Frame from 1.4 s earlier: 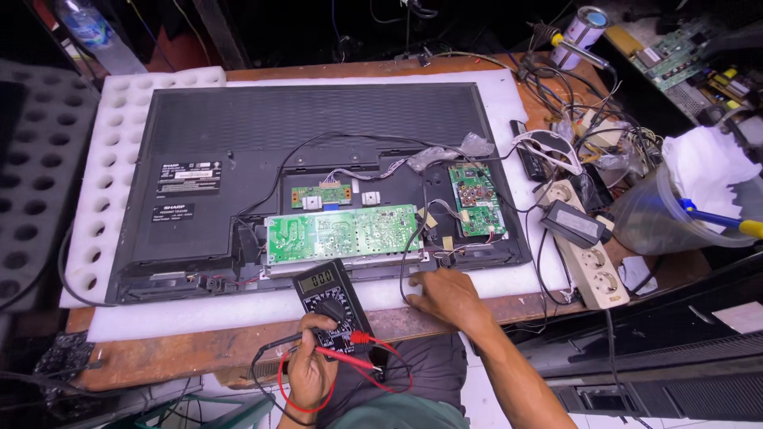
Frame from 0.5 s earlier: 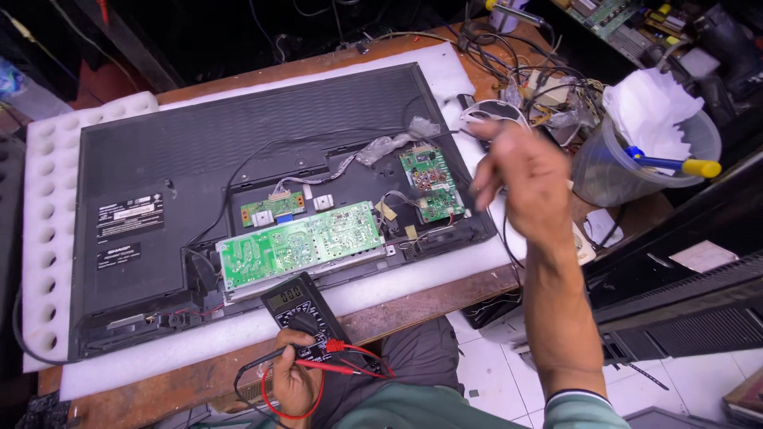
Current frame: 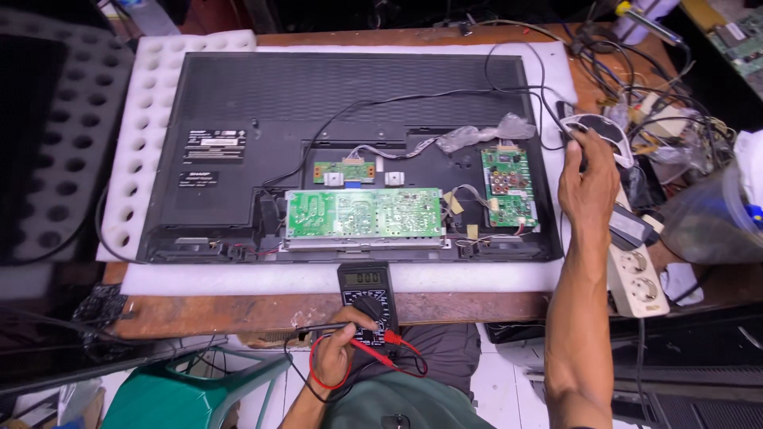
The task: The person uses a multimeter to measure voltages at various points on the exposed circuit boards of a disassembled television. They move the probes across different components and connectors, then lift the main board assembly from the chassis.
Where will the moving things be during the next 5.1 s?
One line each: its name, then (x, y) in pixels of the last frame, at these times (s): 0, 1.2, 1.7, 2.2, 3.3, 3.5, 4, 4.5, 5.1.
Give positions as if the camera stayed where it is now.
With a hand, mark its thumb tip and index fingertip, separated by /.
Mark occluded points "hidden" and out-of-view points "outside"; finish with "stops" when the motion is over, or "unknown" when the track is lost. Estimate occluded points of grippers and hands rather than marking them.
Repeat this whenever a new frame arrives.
black digital multimeter: (368, 304) (345, 290) (377, 286) (470, 234) (495, 200) (494, 200) (479, 207) stops
red test probe: (371, 352) (349, 331) (313, 311) hidden (346, 319) stops
black test probe: (323, 327) (304, 318) (275, 322) (346, 322) (333, 332) (333, 335) (337, 332) stops
black power cord: (399, 97) (384, 103) stops
left hand: (350, 323)/(372, 329) (326, 307)/(354, 310) (281, 315)/(312, 287) (366, 300)/(376, 285) (356, 296)/(370, 285) stops
right hand: (575, 145)/(572, 131) (362, 322)/(365, 262) (396, 305)/(395, 265) (470, 265)/(503, 235) (490, 232)/(521, 206) (494, 230)/(521, 202) (494, 229)/(506, 205) (490, 238)/(503, 223) (477, 217)/(490, 199)

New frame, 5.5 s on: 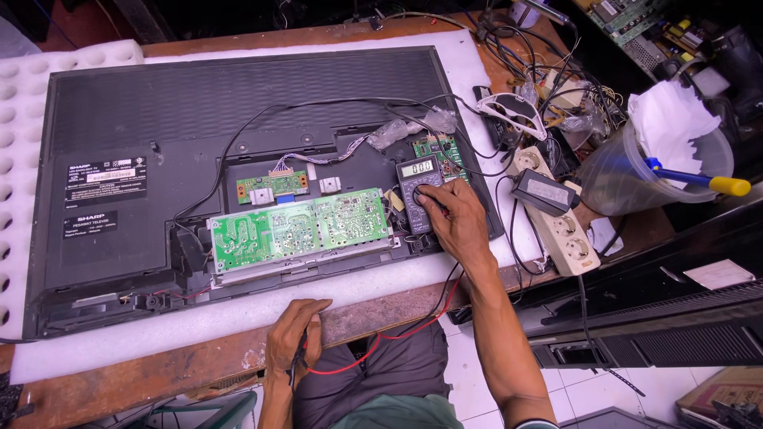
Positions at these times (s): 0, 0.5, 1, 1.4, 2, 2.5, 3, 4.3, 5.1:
black digital multimeter: (423, 193) (422, 194) (424, 194) (426, 196) (426, 196) (426, 196) (426, 196) (470, 121) (388, 153)
red test probe: (304, 344) hidden hidden hidden hidden hidden (365, 288) (363, 286) (352, 290)
black test probe: (296, 360) (296, 359) (295, 361) (301, 357) (361, 324) (369, 315) (407, 280) (507, 152) (430, 178)
left hand: (311, 316)/(330, 303) (309, 316)/(327, 304) (310, 317)/(327, 306) (319, 307)/(338, 299) (370, 302)/(351, 248) (380, 309)/(357, 244) (381, 279)/(388, 256) (375, 272)/(388, 255) (364, 275)/(377, 260)
right hand: (421, 199)/(420, 187) (418, 196)/(424, 193) (417, 197)/(423, 195) (412, 226)/(421, 217) (370, 312)/(358, 296) (382, 299)/(378, 293) (397, 279)/(394, 272) (463, 159)/(493, 126) (396, 191)/(399, 157)

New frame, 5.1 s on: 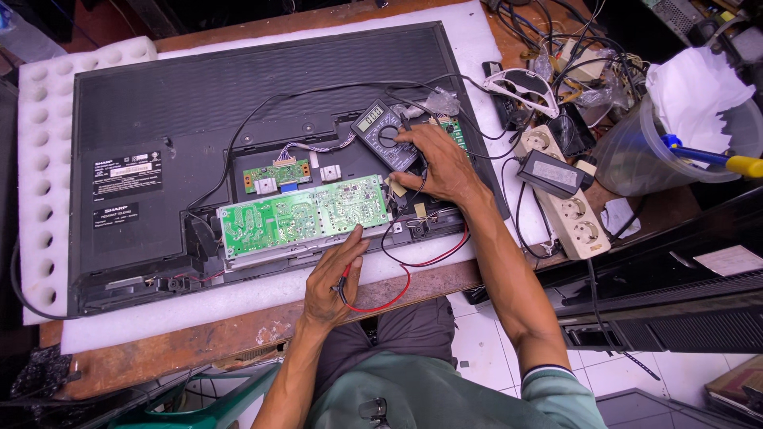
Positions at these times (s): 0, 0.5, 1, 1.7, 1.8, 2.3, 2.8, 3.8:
red test probe: (347, 272) (316, 286) (296, 303) (333, 281) (333, 280) (339, 244) (344, 249) (355, 247)
black test probe: (427, 161) (426, 168) (410, 223) (426, 219) (427, 217) (424, 180) (495, 147) hidden
left hand: (358, 257)/(370, 244) (327, 271)/(333, 256) (306, 294)/(300, 275) (343, 277)/(342, 257) (342, 274)/(343, 256) (346, 247)/(350, 231) (352, 256)/(361, 241) (362, 254)/(374, 241)
right hand: (393, 175)/(395, 141) (402, 207)/(408, 178) (397, 230)/(389, 207) (411, 216)/(407, 200) (412, 212)/(407, 201) (411, 178)/(403, 166) (490, 136)/(479, 127) (563, 136)/(552, 130)

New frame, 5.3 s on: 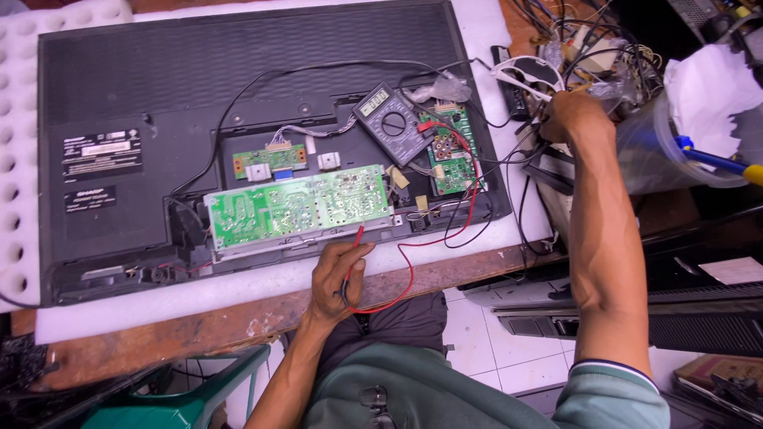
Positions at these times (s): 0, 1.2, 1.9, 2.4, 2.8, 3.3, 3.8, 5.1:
red test probe: (354, 253) (384, 251) (352, 271) (357, 268) (351, 273) (432, 247) (431, 299) (457, 226)
black test probe: hidden (422, 214) (394, 255) (386, 275) (372, 283) (362, 281) (333, 252) (190, 279)
left hand: (359, 260)/(372, 244) (387, 262)/(397, 240) (362, 265)/(365, 237) (369, 271)/(365, 246) (360, 284)/(355, 258) (357, 268)/(355, 247) (349, 260)/(342, 253) (204, 265)/(206, 251)
right hand: (545, 129)/(560, 123) (411, 215)/(406, 197) (370, 251)/(368, 232) (365, 264)/(355, 244) (358, 273)/(344, 257) (417, 236)/(428, 217) (412, 300)/(420, 286) (463, 224)/(443, 205)

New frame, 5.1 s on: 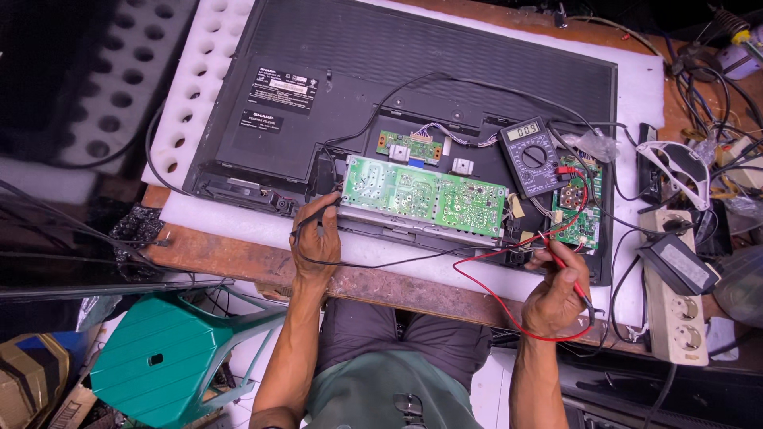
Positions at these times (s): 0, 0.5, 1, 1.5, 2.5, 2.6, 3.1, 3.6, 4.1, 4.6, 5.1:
black digital multimeter: (533, 156) (533, 156) (533, 156) (533, 156) (533, 156) (533, 156) (533, 156) (533, 156) (536, 152) (530, 150) (521, 143)
red test probe: (565, 269) (564, 271) (563, 272) (578, 291) (509, 225) (501, 225) (498, 226) (545, 206) (558, 170) (545, 169) (528, 160)
black test probe: (315, 216) (317, 211) (322, 195) (327, 206) stops
left hand: (330, 209)/(336, 198) (333, 206)/(340, 198) (338, 197)/(342, 195) (347, 201)/(349, 197) (384, 223)/(350, 200) stops
right hand: (575, 270)/(555, 245) (572, 269)/(553, 244) (568, 265)/(548, 243) (603, 292)/(556, 283) (490, 216)/(490, 210) (481, 215)/(482, 211) (479, 216)/(477, 213) (528, 194)/(527, 187) (535, 168)/(555, 145) (538, 159)/(537, 149) (527, 145)/(527, 137)

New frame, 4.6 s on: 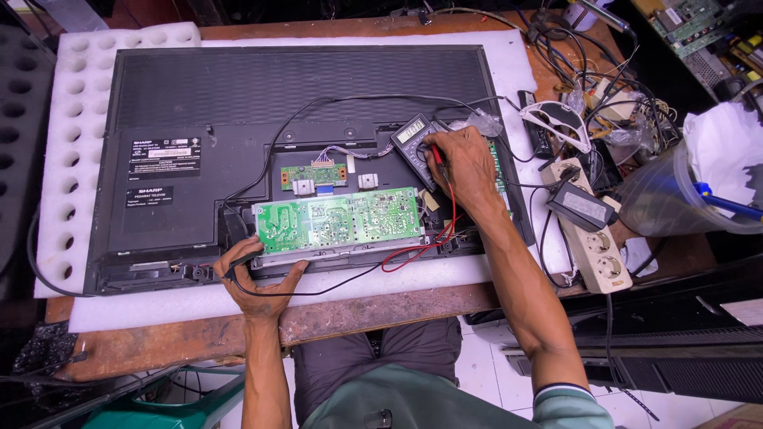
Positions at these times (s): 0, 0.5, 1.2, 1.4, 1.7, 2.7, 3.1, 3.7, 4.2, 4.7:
red test probe: (439, 161) (423, 157) (440, 197) (426, 208) (414, 219) (465, 186) (409, 222) stops
right hand: (430, 154)/(425, 145) (418, 144)/(414, 136) (420, 192)/(423, 174) (411, 207)/(410, 190) (394, 217)/(391, 202) (452, 183)/(448, 177) (392, 220)/(387, 214) stops

